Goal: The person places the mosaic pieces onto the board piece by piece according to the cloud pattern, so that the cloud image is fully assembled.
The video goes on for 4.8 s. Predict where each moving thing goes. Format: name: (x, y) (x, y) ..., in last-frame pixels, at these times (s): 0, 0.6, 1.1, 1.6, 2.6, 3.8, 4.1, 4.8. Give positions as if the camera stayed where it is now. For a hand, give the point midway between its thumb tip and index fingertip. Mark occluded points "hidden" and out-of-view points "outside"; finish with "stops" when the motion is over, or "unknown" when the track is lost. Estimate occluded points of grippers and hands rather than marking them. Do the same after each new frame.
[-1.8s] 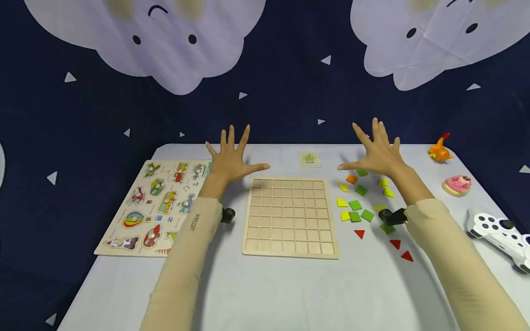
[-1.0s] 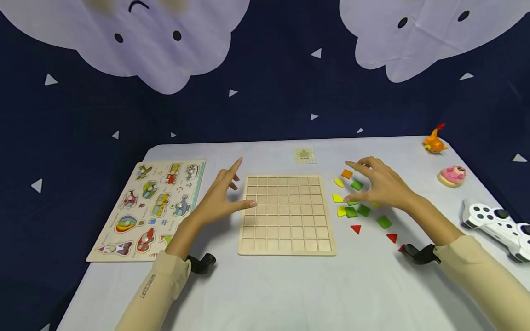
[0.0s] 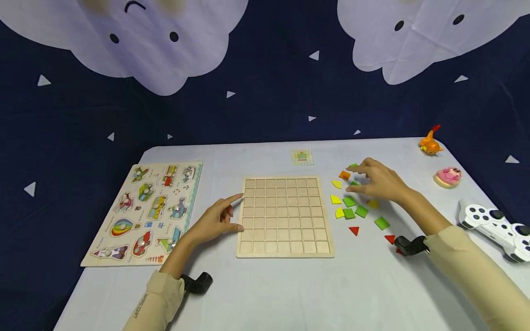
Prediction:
orange square tile: (344, 175) (344, 175) (342, 175) (339, 175) (290, 187) (281, 192) stops
right hand: (348, 180) (349, 178) (347, 177) (344, 178) (294, 190) (289, 186) (314, 181) (340, 185)

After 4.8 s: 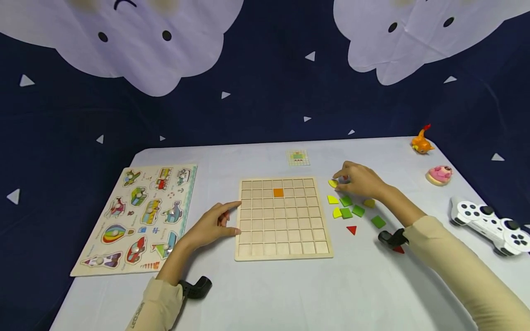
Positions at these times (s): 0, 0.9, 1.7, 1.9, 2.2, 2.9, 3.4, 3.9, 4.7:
yellow quarter-circle tile: (332, 183) (332, 185) (318, 182) (305, 183) (287, 187) (266, 192) stops
right hand: (336, 185) (335, 185) (323, 185) (309, 186) (292, 189) (270, 193) (270, 196) (286, 187) (329, 199)

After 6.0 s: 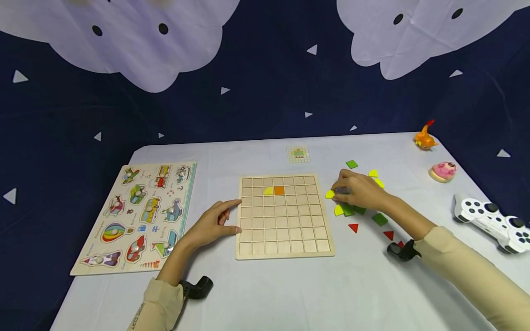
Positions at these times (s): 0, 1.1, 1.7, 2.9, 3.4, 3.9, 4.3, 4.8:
yellow quarter-circle tile: (330, 194) (302, 191) (273, 197) (256, 201) stops
right hand: (334, 196) (306, 194) (277, 200) (260, 203) (277, 195) (317, 204) (337, 212) (339, 214)

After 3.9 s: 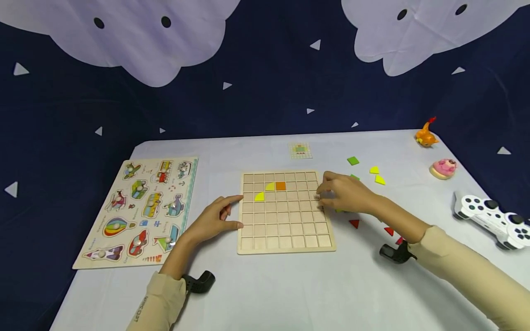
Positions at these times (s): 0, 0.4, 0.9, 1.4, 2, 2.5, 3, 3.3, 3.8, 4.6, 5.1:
yellow quarter-circle tile: (339, 210) (339, 210) (337, 206) (334, 205) (332, 203) (315, 203) (288, 204) (275, 205) (260, 207) stops
right hand: (319, 200) (338, 208) (340, 211) (337, 209) (336, 207) (318, 206) (292, 207) (279, 207) (264, 208) (262, 208) (295, 190)

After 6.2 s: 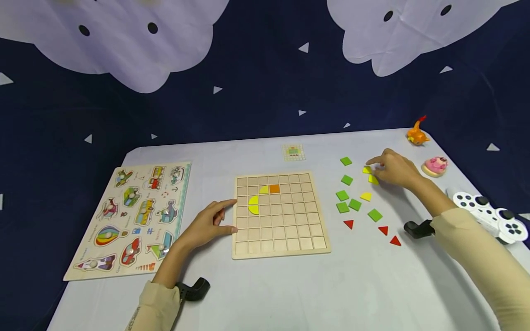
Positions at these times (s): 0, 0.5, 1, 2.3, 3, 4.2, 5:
yellow quarter-circle tile: (367, 170) (367, 170) (366, 169) (353, 167) (308, 176) (282, 186) (285, 188)
right hand: (373, 169) (373, 171) (372, 173) (356, 170) (311, 179) (285, 191) (314, 177)

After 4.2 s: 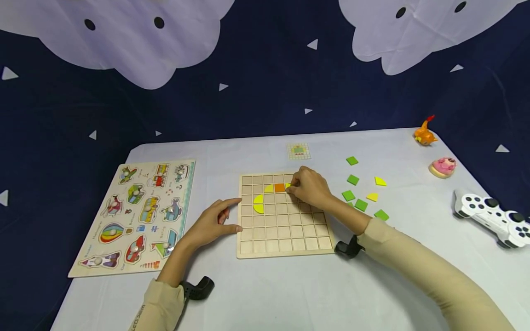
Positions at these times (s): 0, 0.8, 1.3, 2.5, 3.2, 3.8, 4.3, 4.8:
yellow quarter-circle tile: (380, 181) (380, 181) hidden (379, 179) (367, 177) (333, 185) (315, 191) (302, 194)
right hand: (291, 190) (321, 177) (371, 173) (382, 182) (368, 180) (334, 188) (315, 193) (303, 198)

